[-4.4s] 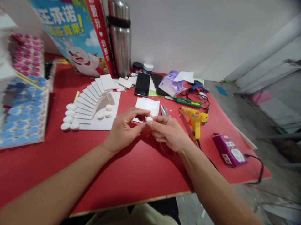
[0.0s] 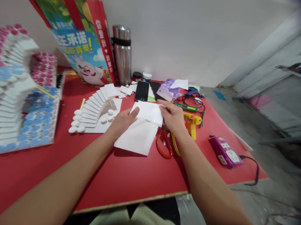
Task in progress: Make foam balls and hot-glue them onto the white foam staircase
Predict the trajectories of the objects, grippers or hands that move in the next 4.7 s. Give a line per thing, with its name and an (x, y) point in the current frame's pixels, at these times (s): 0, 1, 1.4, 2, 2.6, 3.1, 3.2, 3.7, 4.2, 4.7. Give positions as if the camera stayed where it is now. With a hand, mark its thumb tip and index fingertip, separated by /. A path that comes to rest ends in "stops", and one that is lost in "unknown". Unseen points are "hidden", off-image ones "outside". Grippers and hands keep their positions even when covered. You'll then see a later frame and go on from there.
white tissue sheet: (142, 125) (132, 114) (132, 119) (146, 118) (138, 121) (149, 127) (147, 124) (151, 128) stops
left hand: (142, 109)/(140, 117) (129, 105)/(128, 100) (132, 108)/(137, 108) unknown
right hand: (162, 107)/(158, 100) (159, 111)/(157, 106) (146, 120)/(134, 109) (155, 106)/(152, 113) (148, 115)/(145, 106) (152, 115)/(157, 117) (153, 116)/(157, 117) (157, 116)/(153, 112) (158, 117)/(151, 115) (156, 120)/(150, 110)

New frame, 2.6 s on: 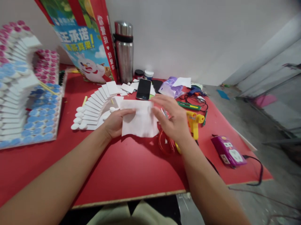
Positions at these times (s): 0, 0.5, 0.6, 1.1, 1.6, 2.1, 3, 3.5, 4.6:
white tissue sheet: (140, 118) (150, 124) (148, 122) (152, 126) (152, 126) (152, 126) (151, 125) (151, 126) (154, 123)
left hand: (139, 110)/(143, 108) (141, 116)/(143, 112) (141, 116)/(141, 108) (135, 110)/(139, 109) (141, 114)/(139, 107) (140, 109)/(143, 107) (139, 114)/(139, 113) (142, 113)/(137, 112) (138, 112)/(140, 108)
right hand: (149, 112)/(146, 103) (153, 113)/(159, 115) (154, 113)/(159, 115) (158, 114)/(154, 109) (159, 115)/(153, 112) (158, 117)/(152, 107) (157, 114)/(154, 114) (154, 119)/(158, 115) (159, 115)/(159, 112)

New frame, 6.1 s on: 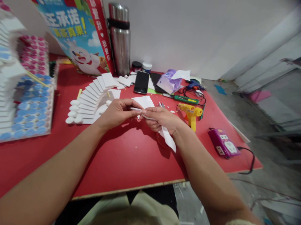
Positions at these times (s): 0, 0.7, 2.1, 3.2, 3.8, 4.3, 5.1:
white tissue sheet: (161, 127) (160, 129) (161, 129) (161, 134) (162, 135) (161, 135) (158, 133)
left hand: (143, 113)/(142, 111) (142, 112)/(144, 111) (143, 108)/(141, 120) (142, 112)/(139, 118) (138, 116)/(140, 114) (141, 115)/(144, 109) (143, 109)/(148, 110)
right hand: (140, 111)/(142, 118) (145, 111)/(149, 115) (147, 114)/(147, 120) (144, 113)/(147, 115) (144, 112)/(145, 115) (145, 111)/(146, 115) (143, 109)/(144, 114)

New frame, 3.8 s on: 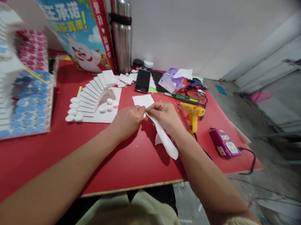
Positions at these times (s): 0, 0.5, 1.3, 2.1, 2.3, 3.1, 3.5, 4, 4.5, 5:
white tissue sheet: (163, 134) (162, 135) (159, 132) (158, 130) (158, 130) (157, 128) (155, 127) (157, 131) stops
left hand: (139, 115)/(141, 113) (142, 114)/(145, 108) (145, 108)/(149, 109) (149, 107)/(147, 108) (147, 107)/(146, 108) (144, 107)/(143, 108) (146, 106)/(143, 108) (146, 108)/(145, 108) (145, 107)/(145, 108) (144, 109)/(149, 109)
right hand: (146, 111)/(147, 114) (146, 110)/(147, 114) (144, 108)/(146, 113) (145, 108)/(146, 109) (144, 108)/(148, 109) (141, 112)/(145, 110) (146, 102)/(144, 107) (144, 107)/(146, 109) stops

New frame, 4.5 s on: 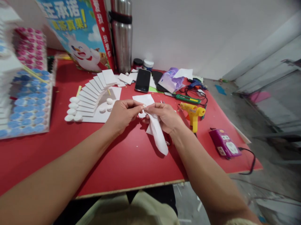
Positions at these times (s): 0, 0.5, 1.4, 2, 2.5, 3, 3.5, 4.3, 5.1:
left hand: (146, 107)/(145, 108) (144, 109)/(149, 109) (146, 108)/(146, 109) (146, 108)/(148, 110) (145, 107)/(146, 107) (145, 107)/(146, 107) (144, 108)/(151, 107) (144, 104)/(146, 108) (145, 107)/(148, 109)
right hand: (143, 109)/(148, 110) (144, 107)/(148, 109) (146, 105)/(148, 110) (146, 103)/(144, 110) (141, 108)/(146, 109) (145, 108)/(147, 112) (144, 105)/(147, 110) (146, 103)/(148, 110) (144, 106)/(146, 111)

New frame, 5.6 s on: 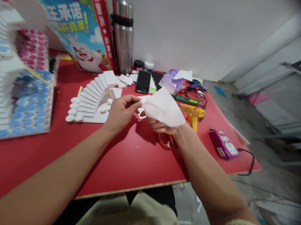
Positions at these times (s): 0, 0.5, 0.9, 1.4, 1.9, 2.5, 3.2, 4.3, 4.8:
white tissue sheet: (161, 109) (161, 120) (149, 117) (154, 124) (153, 124) (157, 127) (152, 112) (147, 109) (148, 107)
left hand: (142, 103)/(141, 102) (143, 107)/(144, 110) (142, 105)/(141, 106) (144, 105)/(143, 105) (146, 107)/(145, 108) (148, 107)/(147, 108) (148, 108)/(145, 107) (145, 107)/(145, 108) (146, 108)/(151, 108)
right hand: (147, 108)/(142, 116) (143, 100)/(147, 112) (144, 122)/(144, 119) (159, 90)/(149, 98) (148, 111)/(147, 113) (149, 105)/(145, 107) (142, 108)/(147, 116) (146, 108)/(148, 112) (148, 106)/(149, 110)

